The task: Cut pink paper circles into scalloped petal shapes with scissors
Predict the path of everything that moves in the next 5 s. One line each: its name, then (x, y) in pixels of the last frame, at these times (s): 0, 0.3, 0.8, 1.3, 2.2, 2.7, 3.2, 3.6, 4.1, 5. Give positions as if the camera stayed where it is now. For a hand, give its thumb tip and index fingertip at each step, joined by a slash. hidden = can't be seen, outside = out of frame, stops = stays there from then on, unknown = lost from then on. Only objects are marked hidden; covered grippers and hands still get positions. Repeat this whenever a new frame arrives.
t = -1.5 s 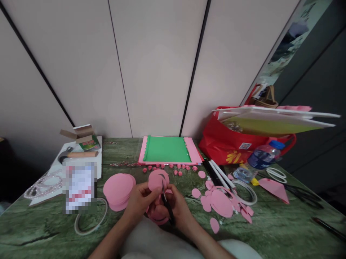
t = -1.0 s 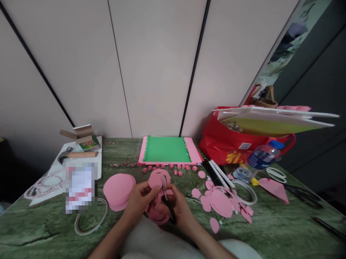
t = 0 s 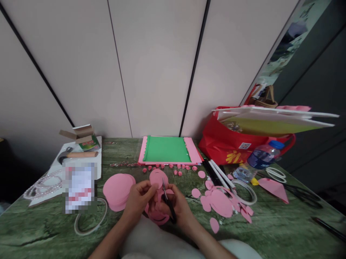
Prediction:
right hand: (156, 205)/(164, 190) (156, 205)/(164, 192) (155, 209)/(164, 197) (157, 205)/(165, 195) (153, 215)/(165, 198) (155, 214)/(165, 196) (155, 213)/(166, 196) (155, 211)/(167, 196) (155, 212)/(167, 198) (155, 208)/(166, 196)

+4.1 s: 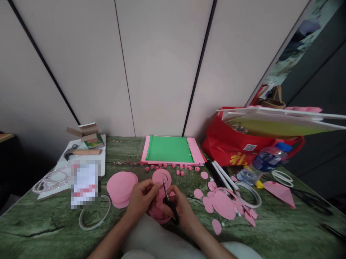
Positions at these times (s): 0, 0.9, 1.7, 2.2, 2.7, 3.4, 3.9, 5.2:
spiral-cut pink paper circle: (161, 181) (163, 180) (161, 179) (160, 180) (162, 181) (160, 183) (158, 191) (160, 189)
small pink paper offcut: hidden hidden hidden hidden hidden hidden (152, 175) (149, 183)
left hand: (162, 183)/(158, 194) (164, 185)/(157, 196) (158, 179)/(157, 186) (162, 184)/(156, 198) (162, 183)/(158, 194) (161, 183)/(157, 194) (154, 177)/(150, 187) (129, 187)/(129, 176)
right hand: (157, 210)/(169, 197) (157, 206)/(169, 195) (157, 210)/(169, 197) (157, 208)/(169, 197) (158, 207)/(170, 196) (157, 207)/(170, 196) (162, 202)/(171, 193) (172, 201)/(161, 195)

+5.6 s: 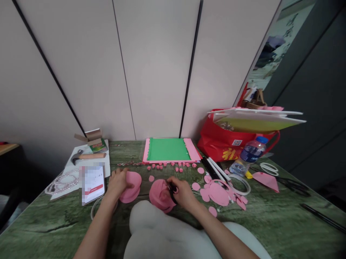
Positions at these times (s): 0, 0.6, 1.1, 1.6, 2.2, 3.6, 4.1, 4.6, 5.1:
black-handled scissors: (171, 189) (175, 182) (179, 176) (179, 177) (176, 181) (170, 182) stops
large pink paper circle: (130, 184) (130, 184) (130, 184) (129, 183) (127, 180) (153, 157) (157, 164) stops
left hand: (131, 184)/(128, 171) (130, 184)/(126, 169) (130, 183)/(126, 168) (127, 178)/(123, 167) (123, 169)/(122, 172) (158, 166)/(158, 171) (162, 174)/(160, 185) (164, 175)/(162, 187) (164, 175)/(162, 186)
right hand: (166, 191)/(165, 186) (168, 184)/(169, 180) (174, 180)/(174, 177) (172, 178)/(173, 175) (168, 183)/(170, 179) (160, 184)/(163, 179) (160, 190)/(162, 186) (163, 187)/(165, 185) (162, 187)/(165, 186)

